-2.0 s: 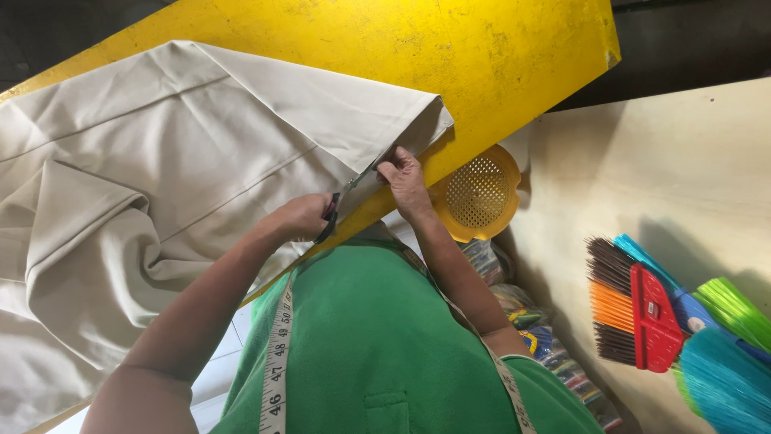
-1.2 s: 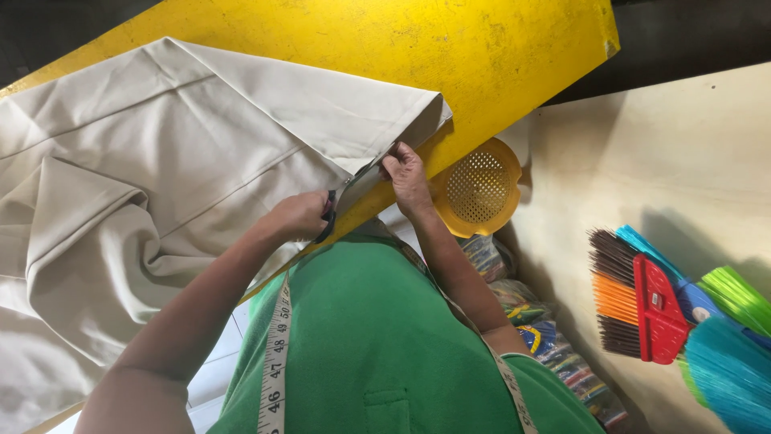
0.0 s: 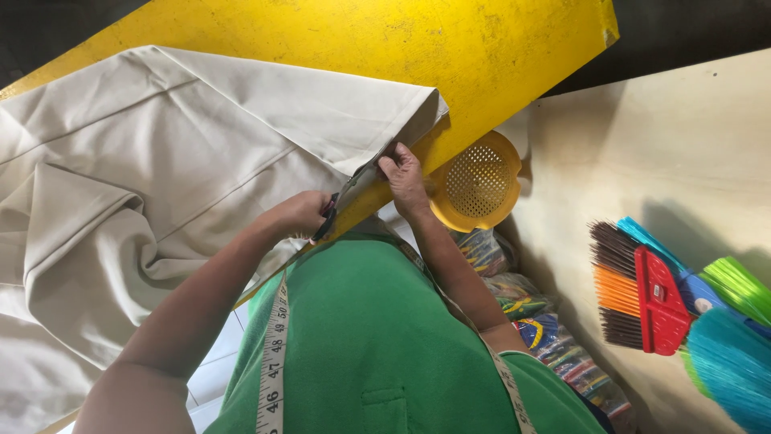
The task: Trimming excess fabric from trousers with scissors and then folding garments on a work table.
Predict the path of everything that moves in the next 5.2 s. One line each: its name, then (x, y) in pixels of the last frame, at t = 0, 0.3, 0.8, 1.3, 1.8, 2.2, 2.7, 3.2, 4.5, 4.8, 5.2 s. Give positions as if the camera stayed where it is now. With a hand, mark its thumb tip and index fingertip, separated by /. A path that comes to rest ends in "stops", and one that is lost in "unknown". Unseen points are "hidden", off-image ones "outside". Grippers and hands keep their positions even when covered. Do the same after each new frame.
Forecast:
right hand: (378, 155)/(379, 155) (388, 148)/(388, 147) (386, 153)/(386, 154) (385, 156)/(384, 153) (385, 155)/(384, 154) (391, 149)/(391, 148) (393, 151)/(393, 151) (392, 153)/(390, 151) (401, 157)/(401, 157) (399, 157)/(400, 157) (398, 164)/(398, 161)

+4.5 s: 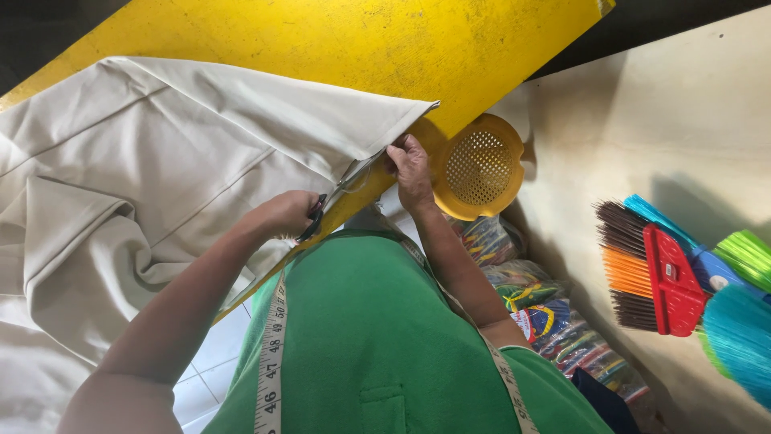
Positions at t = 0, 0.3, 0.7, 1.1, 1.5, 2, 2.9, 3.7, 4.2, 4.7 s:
black-handled scissors: (333, 193) (333, 193) (337, 190) (342, 187) (340, 189) (343, 187) (337, 198) (342, 198) stops
right hand: (388, 147)/(388, 146) (387, 147)/(389, 147) (387, 154)/(387, 151) (385, 160)/(386, 158) (384, 160)/(385, 157) (381, 164)/(385, 160) (397, 158)/(398, 158) (394, 170)/(397, 171) (391, 172)/(395, 172) (403, 166)/(405, 166)

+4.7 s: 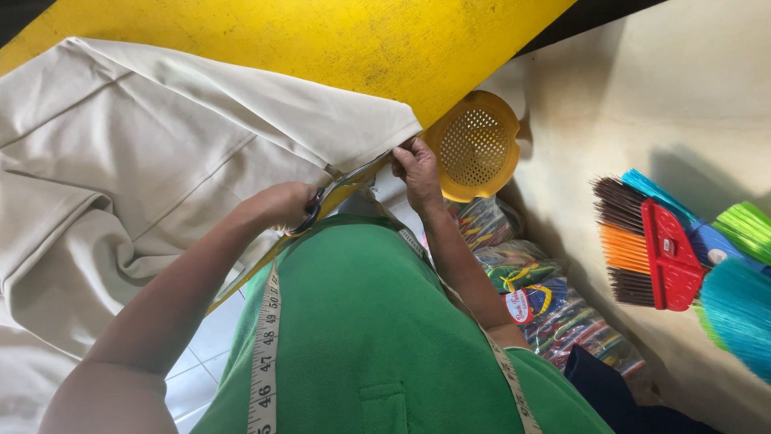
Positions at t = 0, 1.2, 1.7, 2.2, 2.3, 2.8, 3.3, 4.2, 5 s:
black-handled scissors: (334, 184) (342, 180) (338, 182) (342, 178) (343, 179) (349, 176) (350, 175) (355, 171) (354, 167)
left hand: (309, 223)/(309, 212) (313, 217)/(314, 206) (309, 220)/(312, 208) (317, 213)/(317, 199) (318, 211)/(316, 200) (320, 211)/(320, 202) (330, 213)/(323, 200) stops

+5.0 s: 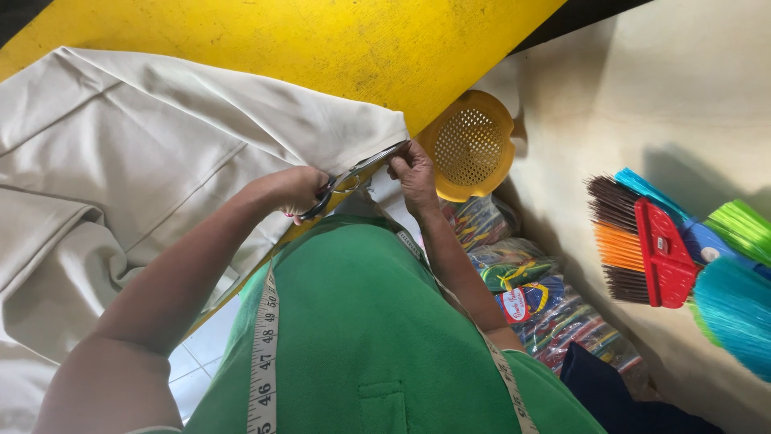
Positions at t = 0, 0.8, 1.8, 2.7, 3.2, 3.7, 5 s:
beige trousers: (135, 195) (102, 216) (98, 270) (183, 185) (192, 182) (181, 200) (141, 191)
black-handled scissors: (347, 174) (204, 192) (277, 201) (246, 192) (201, 197) (164, 210) (88, 150)
left hand: (324, 217)/(322, 208) (226, 248)/(217, 240) (330, 224)/(306, 232) (247, 226)/(244, 222) (215, 233)/(194, 225) (195, 252)/(183, 235) (135, 176)/(79, 178)
right hand: (388, 156)/(390, 154) (364, 139)/(356, 134) (342, 135)/(310, 133) (422, 9)/(413, 2) (416, 98)/(401, 79) (386, 117)/(386, 111) (316, 36)/(325, 37)

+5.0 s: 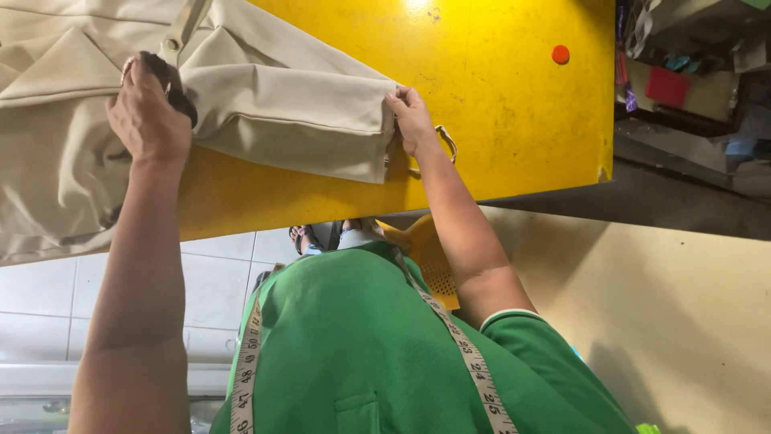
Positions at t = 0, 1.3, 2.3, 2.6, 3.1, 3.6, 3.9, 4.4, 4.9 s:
beige trousers: (181, 102) (183, 125) (181, 128) stops
black-handled scissors: (170, 51) (374, 207) (376, 200) stops
left hand: (186, 91)/(146, 61) (375, 252)/(376, 247) (385, 244)/(377, 238) (386, 245)/(377, 240) (389, 239)/(377, 233) (384, 235)/(376, 227) (383, 238)/(375, 230) (385, 236)/(380, 228) (380, 242)/(376, 234)
right hand: (387, 94)/(393, 98) (391, 139)/(394, 133) (392, 143)/(394, 140) (392, 141)/(393, 141) (393, 149)/(393, 146) (392, 151)/(394, 147) (393, 153)/(394, 150) (389, 155)/(389, 151) (387, 159)/(388, 154)

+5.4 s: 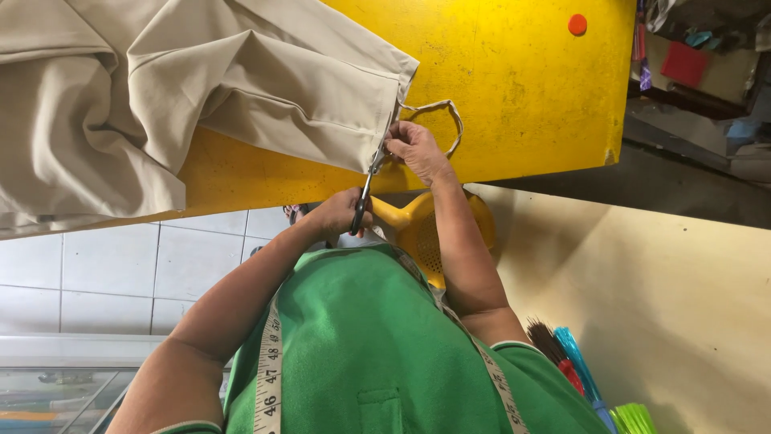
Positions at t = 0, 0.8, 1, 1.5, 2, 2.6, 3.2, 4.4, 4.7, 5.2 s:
black-handled scissors: (369, 182) (366, 184) (364, 184) (362, 184) (364, 185) (362, 187) (357, 189) (335, 205) (334, 208) (330, 214)
left hand: (373, 225)/(371, 214) (365, 229)/(367, 220) (361, 230)/(362, 222) (358, 232)/(360, 227) (362, 233)/(359, 227) (360, 236)/(359, 229) (358, 234)/(357, 228) (333, 247)/(319, 240) (338, 252)/(319, 245) (337, 255)/(316, 247)
right hand: (379, 145)/(380, 138) (389, 135)/(388, 130) (387, 137)/(386, 135) (387, 135)/(388, 129) (387, 132)/(387, 130) (385, 139)/(385, 136) (381, 149)/(381, 146) (377, 161)/(380, 144) (375, 165)/(377, 147) (366, 172)/(371, 143)

